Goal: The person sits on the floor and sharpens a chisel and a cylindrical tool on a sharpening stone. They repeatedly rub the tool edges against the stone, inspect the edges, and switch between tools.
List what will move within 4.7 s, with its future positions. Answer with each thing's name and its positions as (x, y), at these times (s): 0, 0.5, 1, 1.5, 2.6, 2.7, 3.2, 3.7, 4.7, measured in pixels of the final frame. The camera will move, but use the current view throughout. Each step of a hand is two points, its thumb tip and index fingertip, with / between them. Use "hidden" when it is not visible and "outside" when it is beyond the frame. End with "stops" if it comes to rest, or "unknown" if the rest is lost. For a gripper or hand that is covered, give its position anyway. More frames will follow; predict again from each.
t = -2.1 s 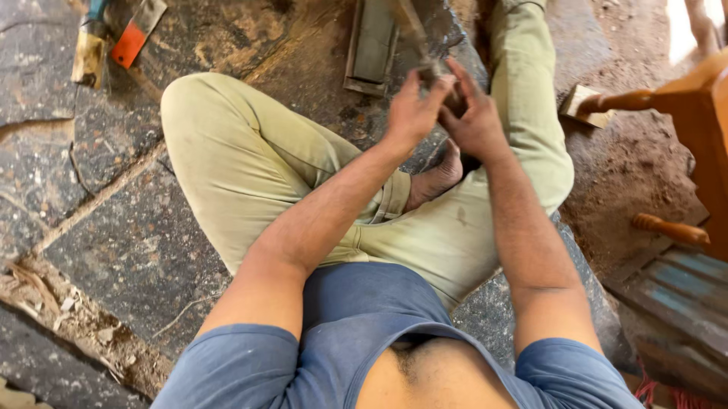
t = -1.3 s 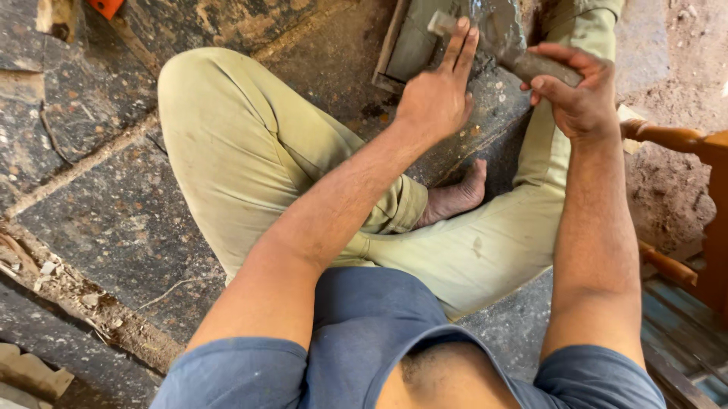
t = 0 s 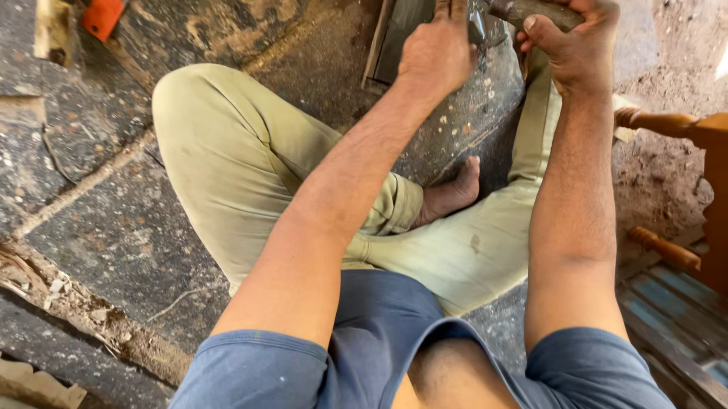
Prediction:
chisel with dark wooden handle: (491, 6) (501, 27) (494, 39) outside (513, 16) (498, 7) (506, 10) (460, 19) (409, 20)
left hand: (458, 67)/outside (457, 81)/(446, 5) (450, 87)/(440, 19) (462, 65)/outside (468, 68)/outside (463, 75)/outside (464, 52)/(453, 0) (435, 46)/outside (410, 56)/outside
right hand: (530, 28)/(531, 6) (529, 42)/(531, 19) (526, 44)/(527, 20) (537, 23)/(538, 7) (533, 17)/outside (533, 22)/(542, 1) (540, 37)/(549, 14) (504, 56)/(478, 36) (431, 59)/(411, 17)

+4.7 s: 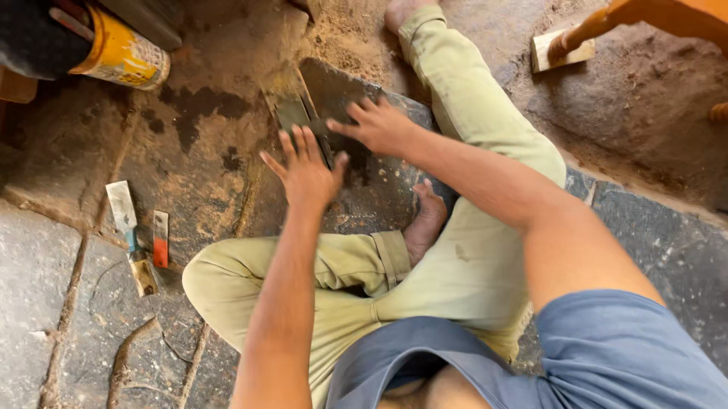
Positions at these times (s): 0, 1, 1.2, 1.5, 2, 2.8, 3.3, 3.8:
chisel with dark wooden handle: (328, 127) (329, 121) (336, 128) (345, 138) (334, 125) (316, 102) (325, 128) (345, 136)
left hand: (342, 148)/(301, 121) (350, 154)/(305, 119) (349, 155)/(307, 120) (354, 159)/(314, 123) (351, 145)/(310, 114) (335, 137)/(295, 113) (336, 146)/(295, 122) (354, 153)/(314, 124)
right hand: (365, 134)/(329, 124) (360, 135)/(330, 120) (362, 132)/(338, 120) (373, 132)/(345, 126) (364, 122)/(342, 113) (353, 122)/(326, 115) (352, 131)/(322, 121) (374, 133)/(343, 125)

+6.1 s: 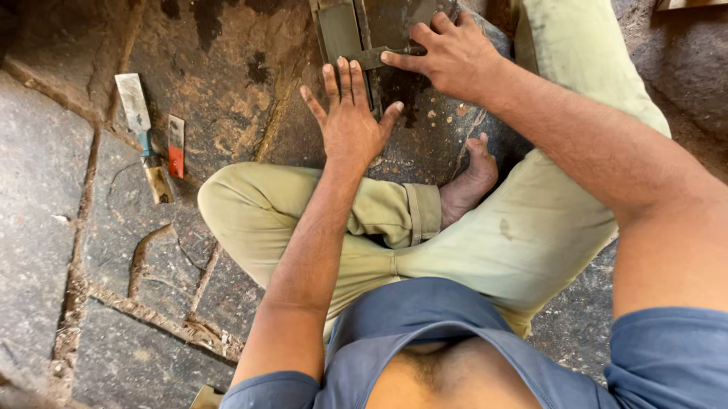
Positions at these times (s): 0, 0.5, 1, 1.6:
left hand: (396, 76)/(342, 36) (399, 75)/(348, 35) (396, 70)/(347, 21) (405, 88)/(359, 44)

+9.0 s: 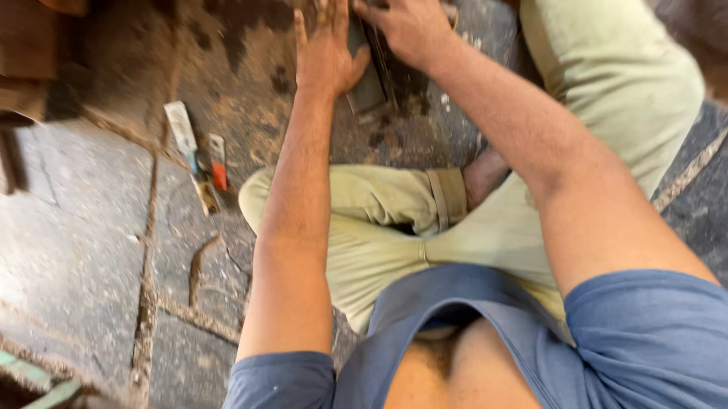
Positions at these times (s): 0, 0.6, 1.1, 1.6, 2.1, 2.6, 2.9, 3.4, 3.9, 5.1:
chisel with dark wooden handle: (366, 6) (412, 127) (415, 165) (403, 150) (410, 152) (405, 154) (436, 143) (408, 264) (261, 126) (353, 82)
left hand: (366, 55)/outside (414, 158)/(404, 110) (425, 81)/(388, 19) (338, 110)/(333, 88) (370, 117)/(364, 101) (360, 126)/(362, 120) (325, 126)/(336, 133) (405, 266)/(395, 230) (285, 162)/(252, 122) (303, 87)/(297, 72)

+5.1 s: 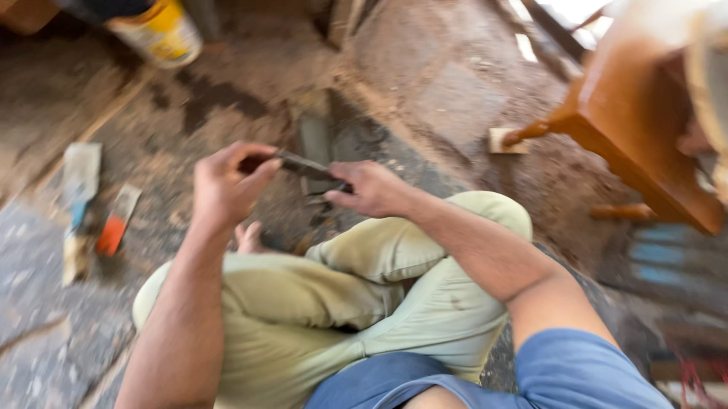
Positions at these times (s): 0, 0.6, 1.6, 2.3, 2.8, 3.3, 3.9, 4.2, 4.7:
chisel with dark wooden handle: (316, 172) (377, 126) (215, 143) (201, 122) (284, 88) (369, 128) (310, 172) (320, 159) (334, 152)
sharpening stone in wooden holder: (316, 142) (316, 142) (326, 132) (317, 55) hidden hidden (296, 20) stops
orange and steel flat blade: (118, 220) (118, 220) (118, 220) (118, 220) (118, 220) (130, 205) (142, 188) (301, 157) (349, 143)
left hand: (275, 164)/(271, 152) (285, 151)/(275, 147) (180, 109)/(201, 115) (208, 110)/(225, 115) (290, 94)/(284, 80) (148, 165)/(133, 148) (148, 182)/(134, 176) (284, 152)/(283, 147) (115, 107)/(97, 108)
right hand: (331, 199)/(331, 177) (363, 148)/(366, 129) (308, 168)/(340, 115) (302, 66)/(309, 9) (291, 119)/(279, 115) (355, 153)/(359, 133) (297, 184)/(305, 190) (304, 165)/(302, 155) (321, 152)/(319, 138)

